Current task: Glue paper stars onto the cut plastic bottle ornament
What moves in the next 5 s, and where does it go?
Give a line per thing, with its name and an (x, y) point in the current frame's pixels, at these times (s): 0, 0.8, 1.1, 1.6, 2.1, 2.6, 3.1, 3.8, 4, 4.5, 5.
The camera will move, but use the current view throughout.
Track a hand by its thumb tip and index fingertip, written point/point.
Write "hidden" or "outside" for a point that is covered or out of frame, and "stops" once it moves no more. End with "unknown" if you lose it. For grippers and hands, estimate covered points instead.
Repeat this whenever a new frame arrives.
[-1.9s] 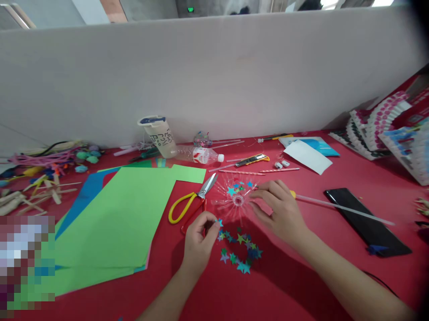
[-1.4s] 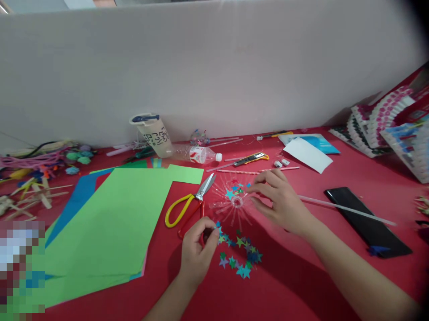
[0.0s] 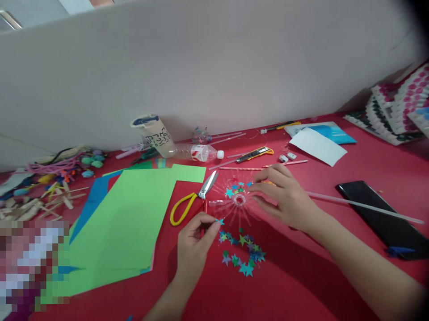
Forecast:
light blue paper star: (221, 222) (230, 207) (230, 217) (235, 219) (232, 205) (231, 204) (232, 204) (232, 204) (231, 203) (232, 201) (232, 199)
left hand: (217, 224)/(215, 226) (226, 203)/(227, 209) (225, 214)/(228, 220) (232, 217)/(233, 222) (230, 205)/(231, 208) stops
right hand: (257, 197)/(250, 195) (258, 201)/(249, 197) (255, 202)/(246, 199) (254, 204)/(246, 199) (253, 200)/(243, 196) (252, 201)/(244, 199) (253, 201)/(246, 200) (252, 200)/(243, 198) (251, 202)/(244, 201) (256, 201)/(247, 200) (262, 196)/(254, 194)

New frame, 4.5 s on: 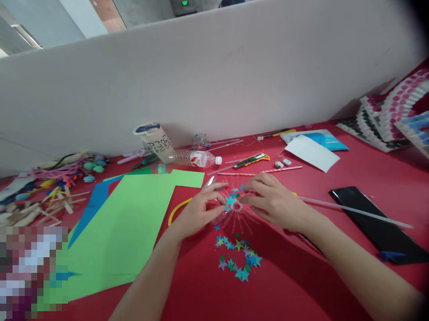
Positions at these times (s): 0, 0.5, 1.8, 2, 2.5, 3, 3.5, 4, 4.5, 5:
light blue paper star: (229, 205) (228, 203) (228, 205) (229, 205) (228, 205) (227, 204) (228, 204) (227, 204) (225, 204) (235, 199)
yellow hot glue gun: (292, 195) (292, 195) (292, 195) (292, 195) (292, 195) (292, 195) (292, 195) (292, 195) (282, 198) (296, 180)
left hand: (225, 207)/(227, 210) (225, 208)/(225, 211) (224, 208)/(225, 210) (224, 208)/(225, 210) (225, 209)/(226, 211) (224, 209)/(227, 211) (224, 209)/(225, 212) (223, 208)/(225, 211) (219, 203)/(221, 206) (234, 200)/(231, 201)
right hand: (251, 205)/(243, 205) (256, 200)/(249, 199) (245, 203)/(248, 209) (248, 205)/(251, 209) (254, 207)/(251, 203) (252, 209)/(247, 205) (249, 202)/(247, 202) (246, 203)/(242, 204) (284, 202)/(298, 211) (293, 188)/(294, 195)

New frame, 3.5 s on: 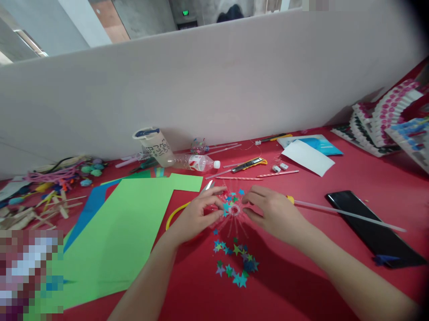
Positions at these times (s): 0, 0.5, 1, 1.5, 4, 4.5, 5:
light blue paper star: (226, 209) (225, 209) (223, 209) (233, 204) (224, 188) (224, 189) (229, 191)
yellow hot glue gun: (287, 200) (287, 200) (279, 202) (292, 184) (291, 207) hidden hidden
left hand: (222, 213)/(223, 216) (221, 212)/(223, 215) (218, 207)/(219, 210) (231, 205)/(228, 206) (224, 194)/(222, 197) stops
right hand: (247, 206)/(245, 206) (244, 208)/(240, 208) (281, 206)/(295, 216) (290, 192)/(291, 200) (272, 221)/(274, 201) unknown

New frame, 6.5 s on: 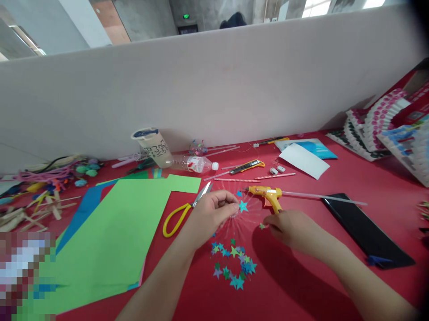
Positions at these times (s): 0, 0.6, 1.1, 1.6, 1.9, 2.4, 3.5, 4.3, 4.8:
light blue paper star: (243, 206) (243, 205) (243, 204) (249, 199) (244, 210) (249, 217) (246, 206) stops
left hand: (239, 206)/(239, 209) (237, 198)/(238, 204) (230, 212)/(235, 204) (237, 219)/(243, 218) (235, 209)/(239, 224) (246, 219)/(247, 225) (251, 234)/(249, 213) (240, 223)/(236, 204) (231, 222)/(233, 211)
right hand: (274, 220)/(270, 224) (261, 198)/(261, 202) (245, 199)/(251, 203) (250, 195)/(255, 201) (253, 211)/(249, 211) (255, 217)/(248, 210) (246, 206)/(246, 203) stops

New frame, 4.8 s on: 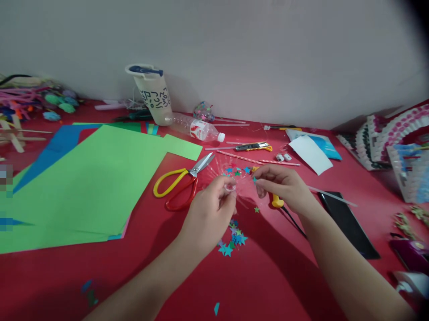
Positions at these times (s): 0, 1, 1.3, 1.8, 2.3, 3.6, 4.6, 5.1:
light blue paper star: (255, 180) (257, 177) (252, 180) (250, 182) (251, 180) (250, 184) (241, 183) (238, 184)
left hand: (237, 193)/(238, 184) (246, 199)/(244, 185) (246, 200)/(245, 184) (256, 209)/(249, 183) (257, 213)/(248, 181) (258, 217)/(246, 183) (253, 208)/(242, 184) (253, 207)/(244, 185)
right hand: (257, 182)/(255, 179) (261, 178)/(257, 177) (254, 179)/(250, 179) (250, 180)/(248, 180) (249, 183)/(249, 178) (252, 188)/(250, 182) (245, 183)/(242, 182) (243, 183)/(239, 182)

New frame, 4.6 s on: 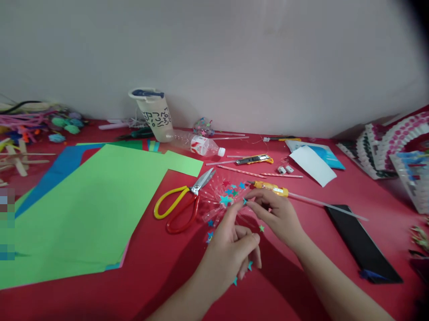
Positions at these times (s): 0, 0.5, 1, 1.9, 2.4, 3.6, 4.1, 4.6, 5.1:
light blue paper star: (245, 202) (242, 204) (240, 205) (239, 204) (233, 202) (244, 192) stops
left hand: (259, 232)/(246, 202) (259, 231)/(247, 205) (255, 228)/(241, 206) (253, 228)/(248, 209) (260, 236)/(243, 207) (221, 206)/(223, 200) (217, 207)/(215, 224) (217, 202)/(221, 196) (217, 199)/(220, 194)
right hand: (249, 203)/(245, 201) (247, 203)/(242, 202) (243, 205)/(243, 207) (242, 203)/(245, 207) (249, 205)/(250, 207) (271, 188)/(259, 185) (280, 181)/(281, 191) stops

